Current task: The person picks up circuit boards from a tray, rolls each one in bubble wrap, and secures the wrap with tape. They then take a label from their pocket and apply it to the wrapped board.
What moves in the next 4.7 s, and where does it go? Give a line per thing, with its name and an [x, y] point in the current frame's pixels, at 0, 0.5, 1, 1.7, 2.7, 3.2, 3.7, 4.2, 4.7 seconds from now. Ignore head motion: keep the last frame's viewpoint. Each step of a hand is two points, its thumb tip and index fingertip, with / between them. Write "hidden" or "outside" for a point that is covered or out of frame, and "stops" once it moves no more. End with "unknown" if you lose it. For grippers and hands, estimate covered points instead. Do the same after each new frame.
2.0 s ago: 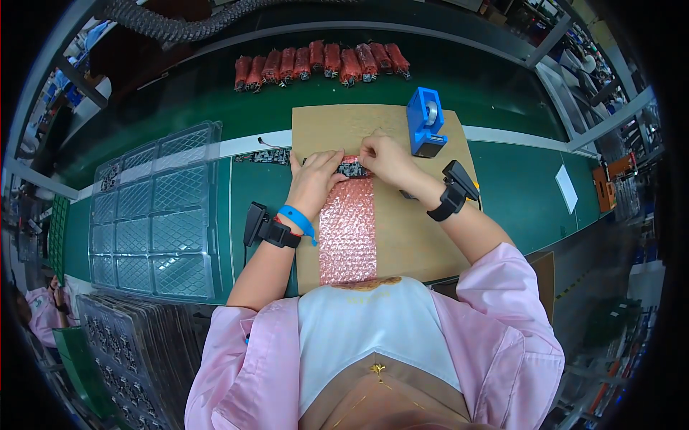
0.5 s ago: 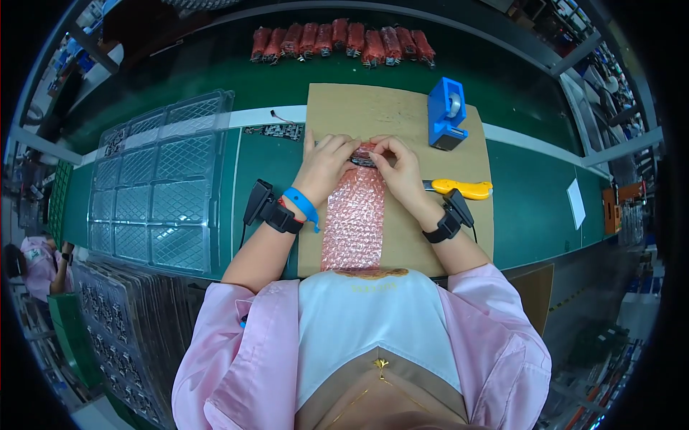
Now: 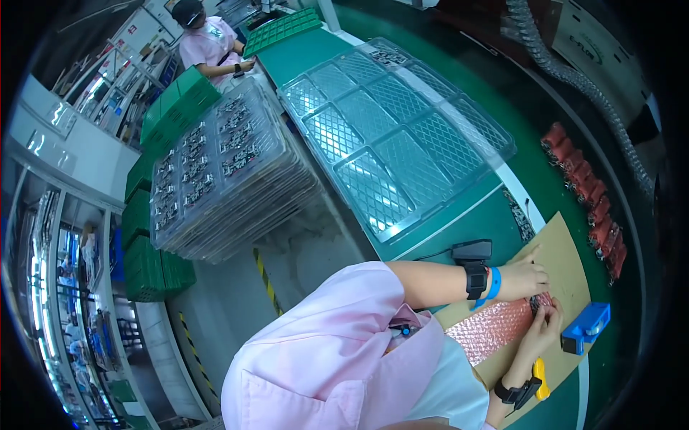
pink bubble wrap strip: [490, 328] [492, 328] [490, 334] [486, 330] [489, 325] [486, 327] [481, 334] [480, 340] [481, 342]
pink bubble-wrapped bundle: [544, 298] [544, 300] [542, 311] [540, 305] [537, 297] [536, 298] [532, 296] [527, 294] [522, 292]
left hand: [531, 292]/[543, 291] [535, 291]/[546, 291] [533, 300]/[536, 304] [529, 298]/[537, 299] [526, 294]/[538, 288] [530, 293]/[541, 291] [529, 302]/[533, 304] [522, 311]/[526, 310] [496, 320]/[516, 308]
right hand: [544, 308]/[544, 310] [544, 310]/[545, 311] [543, 315]/[547, 313] [531, 318]/[538, 313] [534, 314]/[544, 305] [538, 311]/[543, 303] [531, 314]/[542, 302] [527, 322]/[537, 308] [521, 317]/[528, 310]

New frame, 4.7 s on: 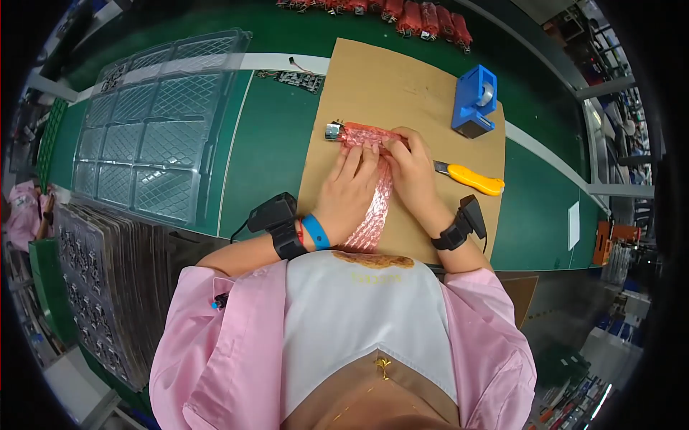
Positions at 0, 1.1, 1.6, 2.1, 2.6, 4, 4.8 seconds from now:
pink bubble wrap strip: [372, 210] [389, 193] [393, 178] [393, 183] [391, 191] [366, 199] [374, 202]
pink bubble-wrapped bundle: [364, 135] [380, 135] [384, 128] [385, 133] [383, 131] [363, 133] [371, 143]
narrow circuit board: [296, 80] [296, 80] [315, 82] [348, 49] [446, 103] [432, 112] [371, 134]
left hand: [365, 181]/[372, 153] [381, 166]/[382, 135] [386, 165]/[386, 152] [383, 168]/[384, 150] [383, 169]/[385, 153] [357, 171]/[367, 146] [361, 178]/[374, 146]
right hand: [390, 154]/[389, 143] [342, 67]/[313, 63] [322, 74]/[307, 73] [338, 49]/[342, 43] [451, 56]/[434, 51] [436, 96]/[432, 98] [387, 138]/[389, 130]

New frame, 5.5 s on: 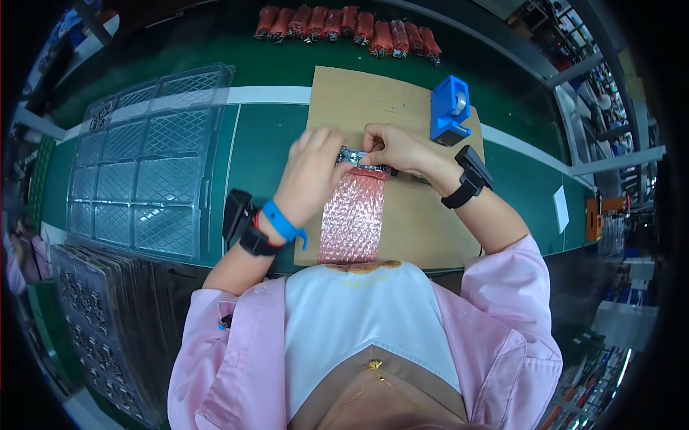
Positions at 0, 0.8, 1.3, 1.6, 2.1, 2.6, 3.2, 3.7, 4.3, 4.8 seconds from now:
pink bubble-wrapped bundle: [361, 170] [358, 177] [355, 176] [357, 177] [357, 176] [358, 182] [354, 166] [356, 145] [343, 144] [344, 144]
narrow circuit board: [355, 158] [348, 188] [348, 187] [347, 188] [349, 185] hidden hidden hidden hidden hidden
left hand: [345, 169]/[346, 146] [342, 188]/[348, 169] [338, 190]/[344, 167] [336, 192]/[344, 167] [339, 190]/[344, 168] [338, 191]/[343, 179] [337, 174]/[340, 160] [337, 153]/[341, 144] [335, 151]/[335, 134] [334, 152]/[342, 134]
right hand: [361, 164]/[368, 154] [367, 199]/[373, 184] [369, 197]/[376, 188] [373, 199]/[377, 191] [374, 204]/[375, 187] [368, 201]/[369, 179] [368, 179]/[365, 170] [364, 158]/[366, 147] [357, 157]/[361, 147] [357, 153]/[359, 148]

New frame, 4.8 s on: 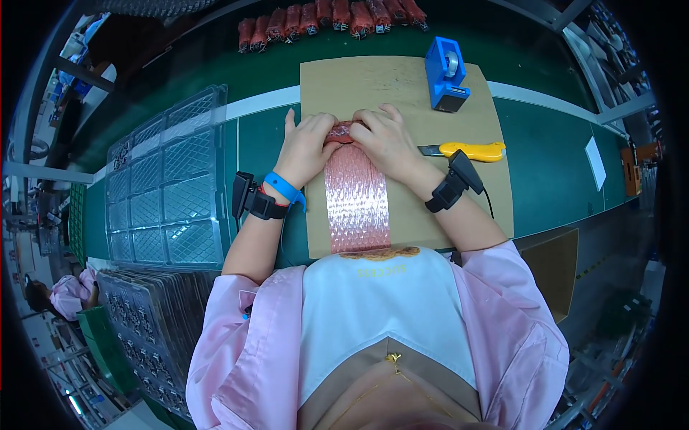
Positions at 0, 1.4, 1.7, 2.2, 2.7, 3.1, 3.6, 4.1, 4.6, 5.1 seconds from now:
pink bubble wrap strip: [356, 200] [359, 201] [359, 205] [359, 204] [359, 201] [358, 202] [363, 197] [348, 218] [356, 199] [363, 208]
pink bubble-wrapped bundle: [341, 132] [359, 129] [357, 130] [356, 131] [357, 132] [359, 136] [367, 129] [353, 138] [359, 130] [361, 145]
yellow utility knife: [465, 150] [442, 151] [365, 154] [359, 155] [389, 155] [447, 148] [461, 150] stops
left hand: [334, 143]/[338, 123] [338, 138]/[344, 121] [339, 138]/[344, 121] [338, 141]/[346, 123] [338, 143]/[348, 122] [339, 145]/[348, 127] [340, 139]/[353, 124] [327, 147]/[335, 135] [337, 137]/[345, 129] [347, 148]/[356, 140]
right hand: [357, 139]/[357, 133] [451, 164]/[447, 144] [394, 160]/[377, 145] [391, 163]/[370, 146] [419, 162]/[396, 145] [462, 160]/[450, 141] [385, 162]/[372, 151] [354, 173]/[356, 168] [368, 159]/[365, 155] [369, 148]/[365, 124]

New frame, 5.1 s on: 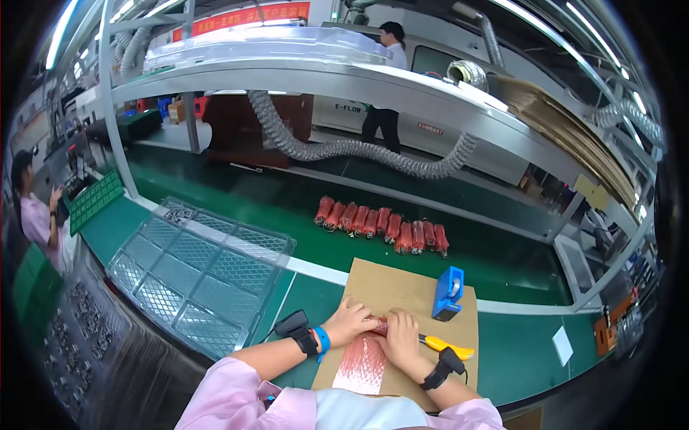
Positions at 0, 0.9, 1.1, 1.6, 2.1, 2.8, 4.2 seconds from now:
pink bubble-wrapped bundle: [376, 326] [369, 323] [373, 324] [368, 332] [368, 329] [376, 318] [387, 304]
left hand: [363, 325]/[373, 322] [358, 329]/[364, 314] [359, 328]/[364, 315] [356, 330]/[366, 320] [361, 339]/[367, 323] [363, 320]/[374, 308] [392, 298]/[396, 294]
right hand: [381, 329]/[385, 312] [373, 333]/[377, 318] [374, 334]/[377, 316] [375, 341]/[376, 322] [378, 336]/[377, 320] [384, 322]/[386, 303] [395, 305]/[408, 288]

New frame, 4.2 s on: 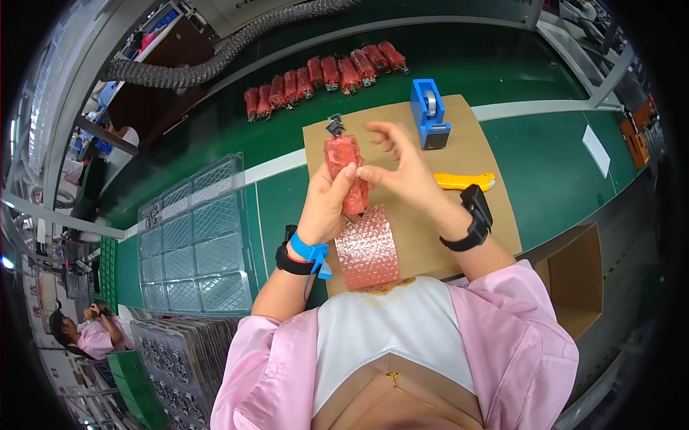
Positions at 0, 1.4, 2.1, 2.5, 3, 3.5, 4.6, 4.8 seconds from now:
pink bubble-wrapped bundle: [347, 172] [419, 83] [415, 88] [407, 94] [412, 95] [446, 103] [385, 83] [404, 83]
left hand: [346, 163]/[352, 153] [423, 79]/[425, 80] [423, 87]/[423, 89] [419, 100]/[408, 96] [425, 103]/[409, 99] [446, 127]/[433, 102] [389, 77]/[395, 77] [414, 82]/[416, 83]
right hand: [357, 168]/[364, 138] [438, 117]/[437, 120] [473, 141]/[477, 141] [428, 95]/[440, 95] [422, 90]/[444, 103] [457, 102]/[449, 84] [439, 119]/[444, 119] [427, 111]/[429, 119]

